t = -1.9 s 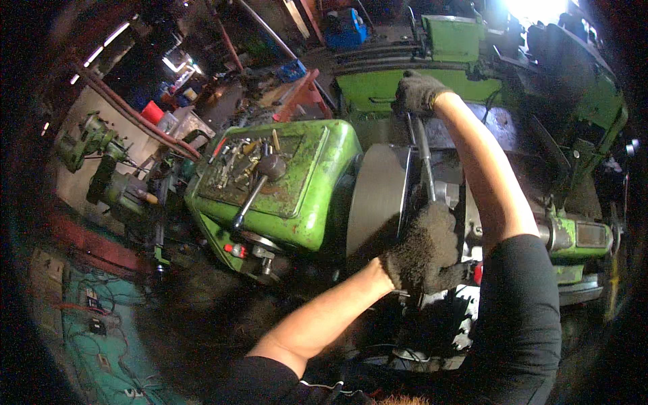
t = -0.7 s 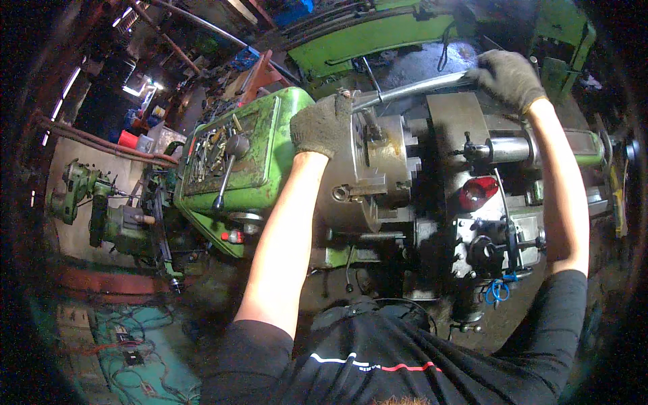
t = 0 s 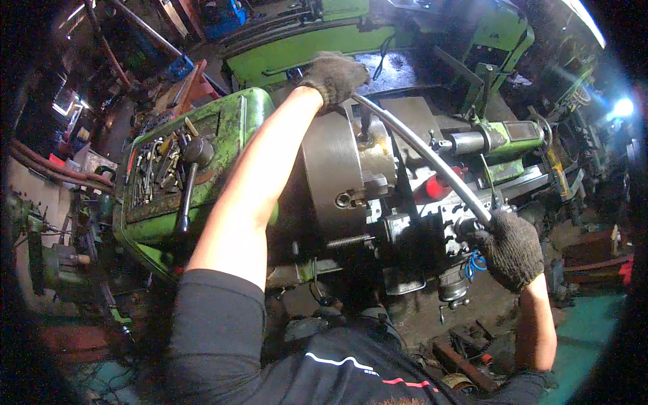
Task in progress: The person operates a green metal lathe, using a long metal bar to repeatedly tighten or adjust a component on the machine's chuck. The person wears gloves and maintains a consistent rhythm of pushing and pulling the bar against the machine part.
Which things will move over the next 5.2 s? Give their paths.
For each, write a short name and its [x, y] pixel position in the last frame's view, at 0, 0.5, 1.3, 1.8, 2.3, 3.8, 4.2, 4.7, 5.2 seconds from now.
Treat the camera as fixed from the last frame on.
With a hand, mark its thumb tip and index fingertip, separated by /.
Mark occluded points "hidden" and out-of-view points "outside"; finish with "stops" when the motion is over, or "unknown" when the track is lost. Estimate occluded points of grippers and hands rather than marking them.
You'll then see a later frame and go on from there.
long metal bar chuck wrench: [423, 150] [398, 168] [355, 188] [364, 157] [428, 148] [428, 126] [393, 81] [381, 85] [424, 129]
left hand: [358, 78]/[353, 77] [378, 79]/[386, 73] [389, 121]/[396, 101] [370, 90]/[366, 87] [361, 87]/[336, 98] [367, 112]/[352, 97] [383, 97]/[351, 94] [361, 113]/[349, 103] [365, 89]/[347, 92]
right hand: [476, 227]/[490, 227] [405, 255]/[401, 260] [305, 239]/[298, 238] [384, 207]/[362, 225] [489, 197]/[481, 191] [478, 168]/[489, 158] [429, 70]/[430, 63] [405, 76]/[407, 64] [474, 171]/[479, 158]

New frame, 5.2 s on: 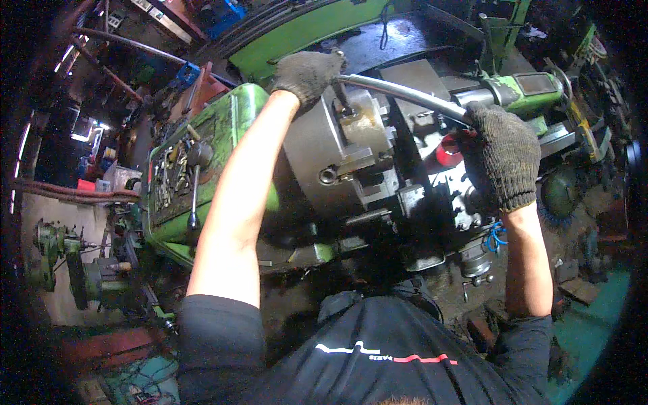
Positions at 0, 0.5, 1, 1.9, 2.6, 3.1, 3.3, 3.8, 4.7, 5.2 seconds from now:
long metal bar chuck wrench: [407, 93] [388, 53] [353, 50] [411, 134] [403, 140] [395, 97] [396, 89] [411, 97] [342, 200] [328, 191]
large steel lathe chuck: [329, 157] [329, 157] [329, 157] [329, 157] [329, 157] [318, 139] [309, 132] [317, 145] stops
left hand: [341, 63]/[327, 71] [353, 76]/[331, 77] [357, 118]/[335, 97] [332, 80]/[325, 82] [357, 54]/[337, 65] [316, 97]/[300, 127] [334, 123]/[322, 139] [324, 114]/[314, 132] [393, 126]/[411, 75] [347, 162]/[341, 117]
right hand: [468, 132]/[472, 116] [433, 40]/[423, 23] [418, 53]/[403, 27] [477, 195]/[492, 182] [456, 219]/[460, 197] [455, 108]/[449, 76] [432, 74]/[425, 44] [480, 87]/[486, 77] [305, 228]/[308, 227] [391, 102]/[392, 78]

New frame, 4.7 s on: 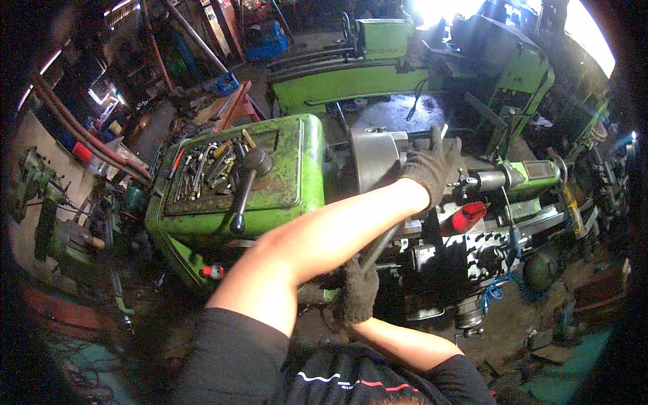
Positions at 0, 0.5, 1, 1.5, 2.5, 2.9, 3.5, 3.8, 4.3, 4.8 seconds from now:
long metal bar chuck wrench: [385, 239] [372, 230] [387, 201] [380, 194] [364, 172] [363, 164] [372, 187] [364, 147] [373, 130] [376, 163]
left hand: [435, 186]/[457, 149] [393, 208]/[399, 170] [391, 256]/[377, 223] [363, 221]/[347, 211] [347, 141]/[332, 150] [338, 132]/[320, 148] [364, 209]/[344, 207] [338, 125]/[321, 131] [360, 102]/[345, 110] [377, 195]/[365, 167]
right hand: [349, 257]/[347, 258] [453, 166]/[456, 149] [403, 126]/[415, 129] [411, 134]/[425, 139] [441, 195]/[445, 195] [434, 170]/[440, 173] [418, 134]/[420, 132] [436, 164]/[438, 163] [443, 158]/[447, 162] [407, 115]/[405, 112]

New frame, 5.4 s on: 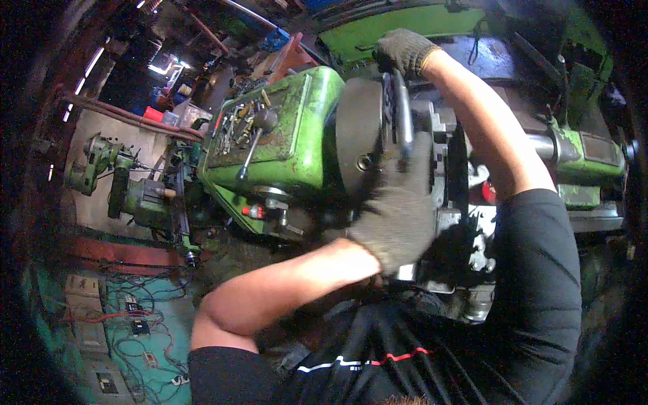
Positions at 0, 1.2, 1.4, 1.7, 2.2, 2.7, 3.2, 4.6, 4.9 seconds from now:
long metal bar chuck wrench: [404, 122] [389, 77] [381, 77] [406, 75] [425, 85] [412, 82] [411, 73] [410, 70] [422, 68]
large steel lathe chuck: [364, 144] [378, 145] [367, 139] stops
left hand: [402, 192]/[398, 137] [368, 38]/[360, 38] [373, 40]/[361, 37] [422, 37]/[412, 24] [428, 103]/[411, 59] [409, 162]/[393, 126] [412, 165]/[411, 138] [387, 117]/[380, 114] [392, 99]/[375, 98]
right hand: [386, 58]/[385, 54] [417, 144]/[434, 151] [399, 151]/[410, 150] [388, 150]/[398, 152] [450, 90]/[463, 86] [398, 5]/outside outside/[422, 2] [434, 7]/[445, 13] [482, 32]/[476, 20]

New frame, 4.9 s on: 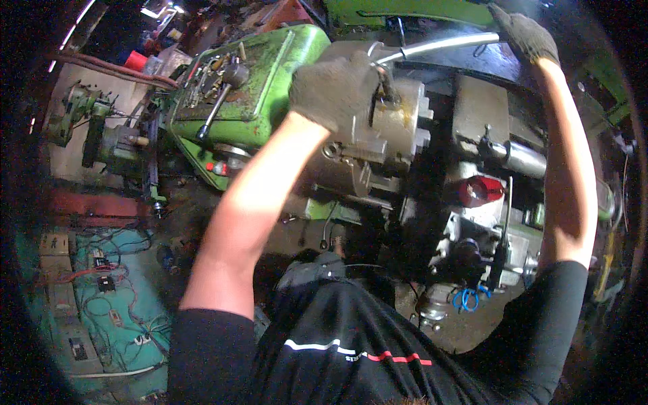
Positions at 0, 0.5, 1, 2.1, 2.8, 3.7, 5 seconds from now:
long metal bar chuck wrench: [430, 46] [466, 80] [481, 99] [470, 98] [435, 43] [486, 90] [459, 70]
left hand: [386, 71]/[366, 66] [404, 80]/[389, 55] [415, 55]/[410, 48] [410, 87]/[374, 69] [399, 108]/[386, 95] [404, 80]/[400, 65] [382, 99]/[375, 87]
right hand: [513, 30]/[510, 16] [535, 112]/[560, 114] [530, 163]/[559, 185] [544, 147]/[554, 140] outside [559, 122]/[566, 116] [529, 51]/[530, 43]

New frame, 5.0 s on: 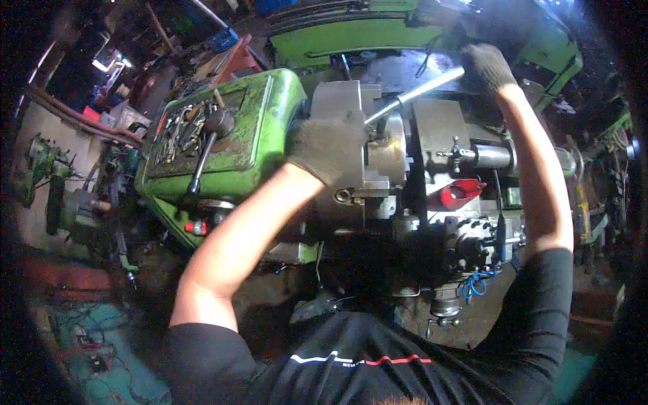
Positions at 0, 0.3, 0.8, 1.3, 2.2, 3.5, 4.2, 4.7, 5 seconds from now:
long metal bar chuck wrench: [415, 93] [426, 119] [411, 90] [392, 79] [385, 96] [320, 96] [314, 92] [313, 88] [312, 87]
left hand: [360, 134]/[352, 125] [357, 133]/[354, 127] [368, 119]/[346, 111] [379, 150]/[360, 121] [355, 158]/[400, 123] [391, 96]/[374, 97] [388, 85]/[371, 89] [385, 88]/[371, 89] [387, 88]/[377, 89]
right hand: [464, 60]/[463, 53] [478, 120]/[496, 108] [448, 76]/[459, 48] [377, 43]/[368, 30] [507, 194]/[510, 178] [480, 178]/[480, 178] [498, 188]/[499, 177] [492, 182]/[493, 166] [539, 190]/[540, 177]

